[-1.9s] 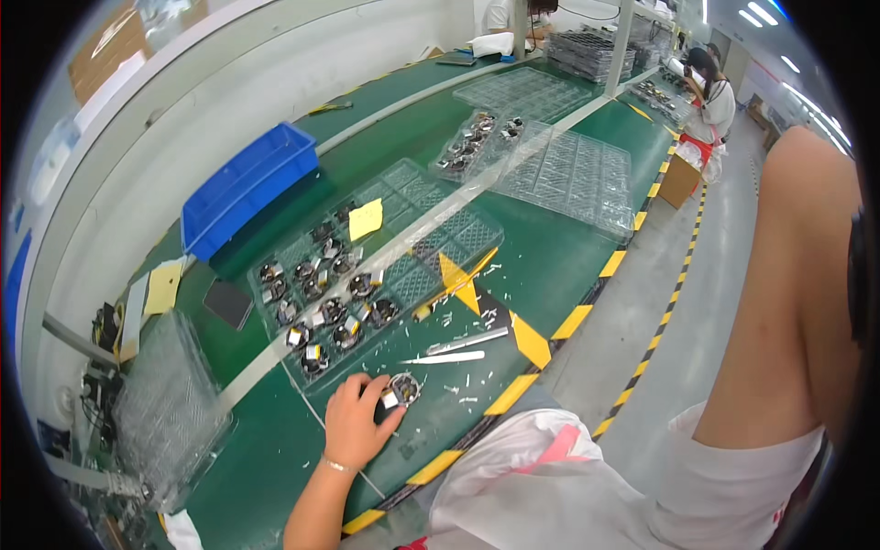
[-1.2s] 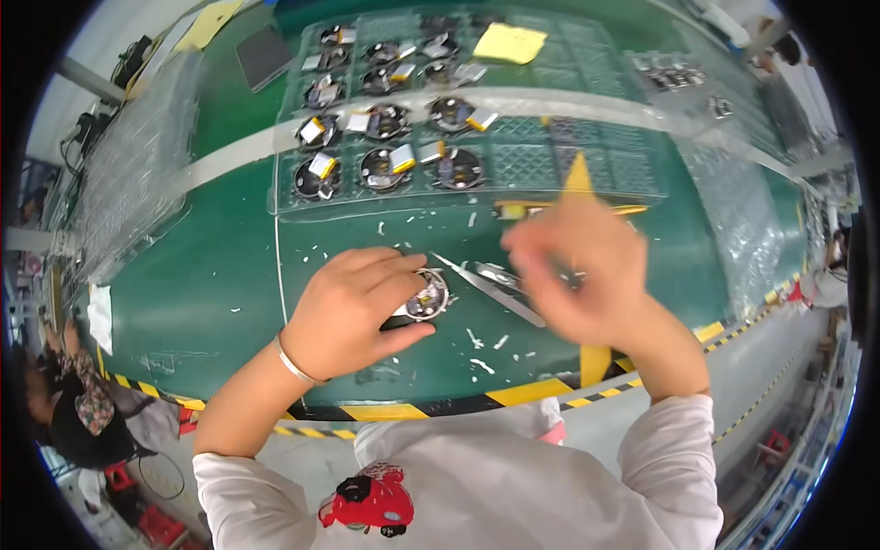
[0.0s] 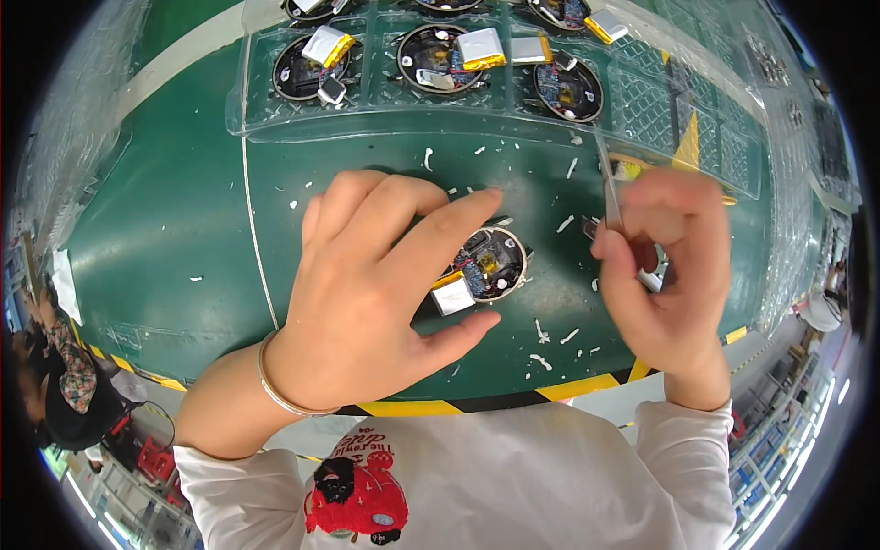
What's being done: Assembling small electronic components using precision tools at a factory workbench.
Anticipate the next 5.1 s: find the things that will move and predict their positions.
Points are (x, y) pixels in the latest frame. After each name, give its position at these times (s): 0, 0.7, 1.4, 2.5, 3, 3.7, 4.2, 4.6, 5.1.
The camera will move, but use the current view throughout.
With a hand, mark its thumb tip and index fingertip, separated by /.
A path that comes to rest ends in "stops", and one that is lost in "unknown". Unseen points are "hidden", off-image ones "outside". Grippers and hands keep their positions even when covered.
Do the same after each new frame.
open round smartwatch case with battery: (487, 264) (492, 269) (488, 269) (486, 266) (484, 265) (481, 256) (416, 260) (416, 247) (416, 269)
pointed metal tweezers: (612, 206) (580, 310) (575, 311) (558, 332) (559, 334) (529, 342) hidden hidden hidden
left hand: (457, 313)/(486, 200) (467, 306)/(482, 226) (464, 308)/(478, 224) (462, 300)/(482, 222) (464, 300)/(484, 222) (465, 288)/(472, 219) (447, 279)/(442, 220) (446, 267)/(443, 210) (465, 275)/(441, 228)
right hand: (614, 241)/(615, 215) (530, 305)/(527, 287) (519, 296)/(516, 274) (514, 290)/(517, 281) (517, 286)/(516, 284) (494, 300)/(498, 295) (459, 300)/(468, 286) (452, 292)/(459, 282) (454, 294)/(464, 281)

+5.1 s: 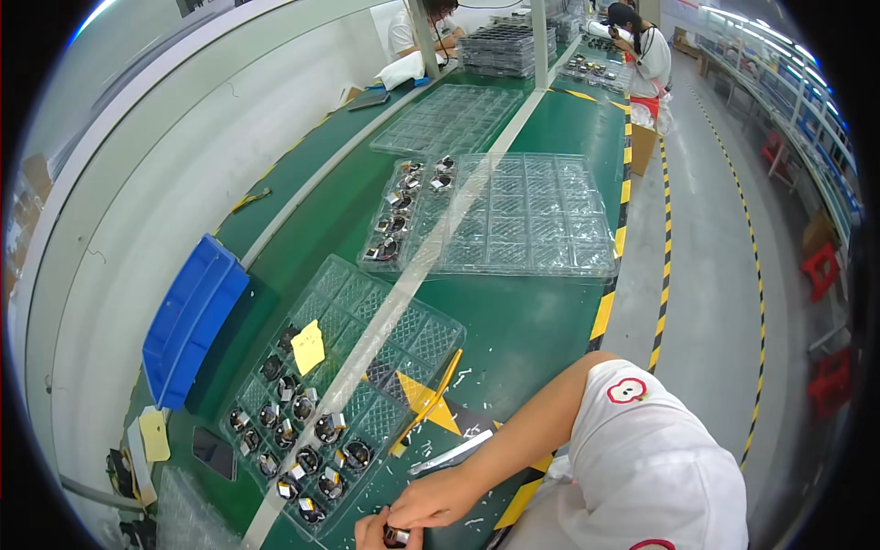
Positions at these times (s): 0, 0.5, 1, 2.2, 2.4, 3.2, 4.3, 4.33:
open round smartwatch case with battery: (396, 533) (392, 526) (410, 517) (408, 515) (407, 515) (408, 514) stops
right hand: (417, 529)/(412, 524) (421, 527)/(420, 518) (432, 510)/(418, 514) (423, 507)/(416, 511) stops

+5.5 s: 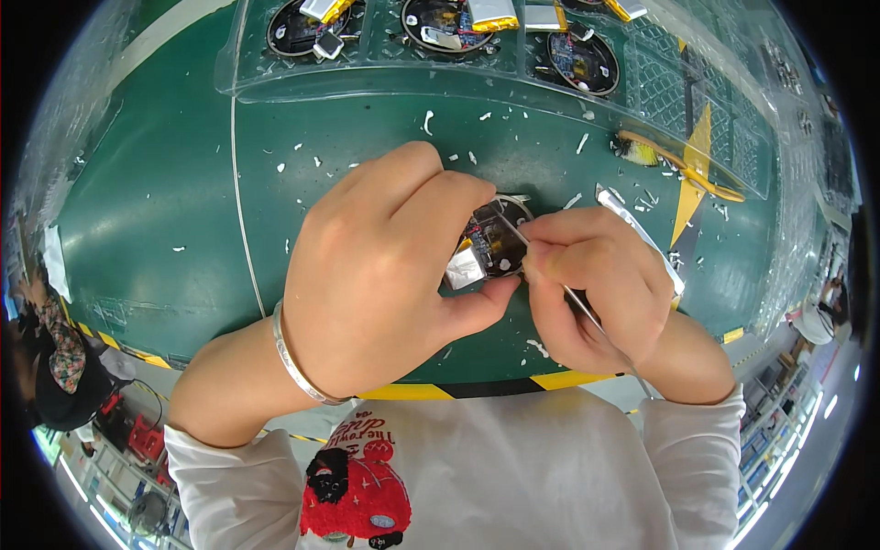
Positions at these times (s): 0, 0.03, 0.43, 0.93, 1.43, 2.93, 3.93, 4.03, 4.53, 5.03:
open round smartwatch case with battery: (495, 239) (495, 239) (492, 240) (491, 241) (489, 237) (478, 250) (493, 242) stops
pointed metal tweezers: (575, 298) (574, 298) (572, 301) (566, 318) (565, 309) (571, 304) (568, 308) (572, 306) (570, 302) (618, 296)
right hand: (539, 252)/(538, 261) (540, 251)/(540, 261) (534, 255)/(537, 262) (525, 261)/(527, 268) (528, 262)/(531, 266) (521, 270)/(522, 265) (535, 266)/(532, 263) (537, 261)/(536, 258) (535, 258)/(535, 257) (578, 286)/(593, 281)

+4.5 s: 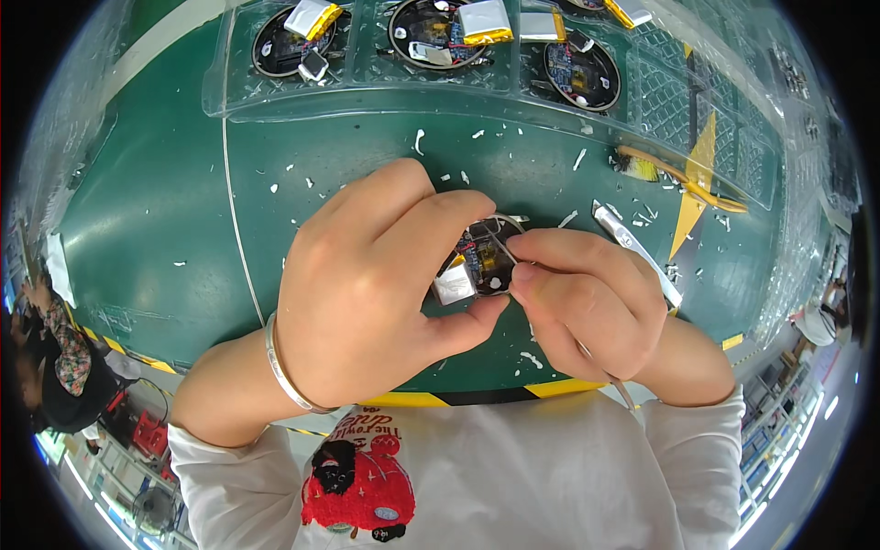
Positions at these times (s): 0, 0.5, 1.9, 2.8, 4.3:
open round smartwatch case with battery: (487, 256) (487, 255) (506, 257) (490, 258) (486, 253)
pointed metal tweezers: (562, 319) (609, 318) (542, 350) (577, 340) (646, 295)
left hand: (458, 285)/(475, 206) (460, 294)/(483, 203) (467, 286)/(495, 237) (473, 287)/(484, 226) (476, 277)/(481, 213)
right hand: (529, 273)/(528, 275) (571, 304)/(583, 305) (527, 286)/(523, 247) (526, 265)/(534, 253) (700, 298)/(591, 267)

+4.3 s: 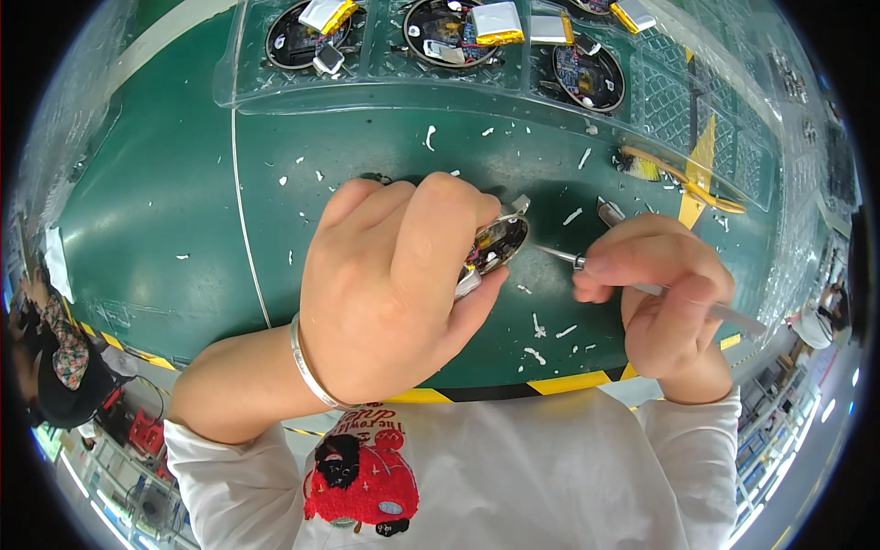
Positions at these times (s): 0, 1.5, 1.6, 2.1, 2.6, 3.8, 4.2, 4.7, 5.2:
open round smartwatch case with battery: (492, 247) (501, 267) (501, 267) (502, 267) (501, 266) (503, 263) (454, 242) (454, 249) (477, 240)
pointed metal tweezers: (649, 287) (604, 327) (596, 337) (579, 340) (557, 350) (553, 348) (611, 290) (569, 253) (569, 253)
silver utility knife: (617, 221) (617, 221) (617, 221) (617, 221) (617, 221) (617, 221) (625, 241) (632, 261) (671, 278)
left hand: (481, 272)/(489, 208) (472, 290)/(533, 207) (470, 294)/(534, 209) (462, 290)/(543, 210) (448, 288)/(540, 212) (460, 293)/(528, 212) (421, 271)/(481, 184) (421, 276)/(485, 191) (445, 274)/(500, 174)
right hand: (702, 289)/(595, 262) (548, 294)/(555, 284) (547, 293)/(554, 286) (531, 299)/(550, 300) (523, 318)/(540, 323) (525, 317)/(557, 337) (588, 288)/(591, 271) (636, 263)/(653, 245) (662, 262)/(649, 210)

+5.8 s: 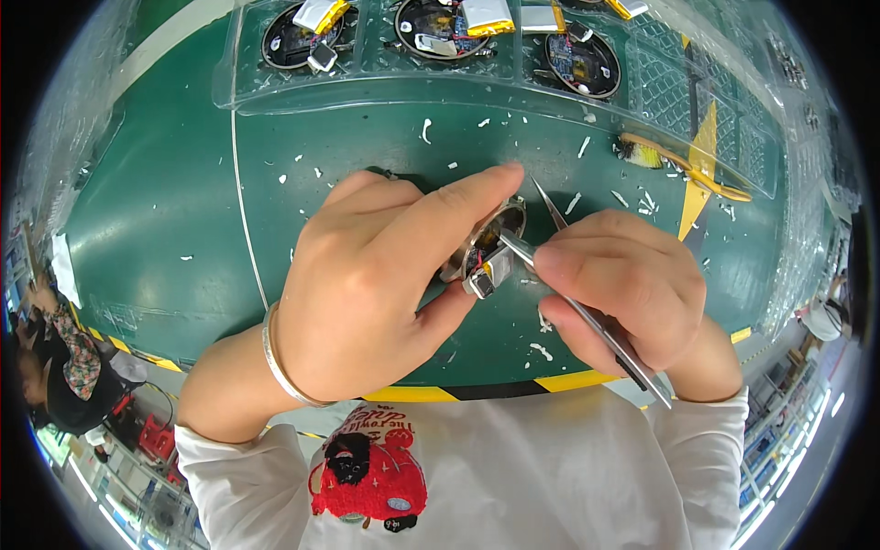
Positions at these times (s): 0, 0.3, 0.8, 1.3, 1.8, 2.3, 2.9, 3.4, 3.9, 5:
open round smartwatch case with battery: (490, 242) (496, 244) (501, 246) (501, 250) (493, 248) (491, 246) (493, 246) (494, 246) (495, 246) (509, 294)
silver utility knife: (588, 313) (593, 314) (583, 326) (588, 325) (592, 321) (595, 314) (584, 333) (578, 335) (606, 296) (579, 373)
left hand: (452, 277)/(515, 178) (457, 274)/(523, 183) (455, 277)/(524, 185) (457, 279)/(530, 191) (476, 272)/(494, 193) (461, 272)/(482, 186) (468, 270)/(486, 187) (466, 273)/(489, 189) (479, 267)/(508, 181) (444, 308)/(525, 239)
right hand: (539, 297)/(547, 265) (547, 281)/(545, 261) (547, 281)/(544, 265) (551, 288)/(546, 279) (547, 287)/(540, 279) (551, 282)/(542, 276) (547, 290)/(536, 290) (547, 297)/(533, 294) (557, 269)/(551, 266) (519, 327)/(527, 333)

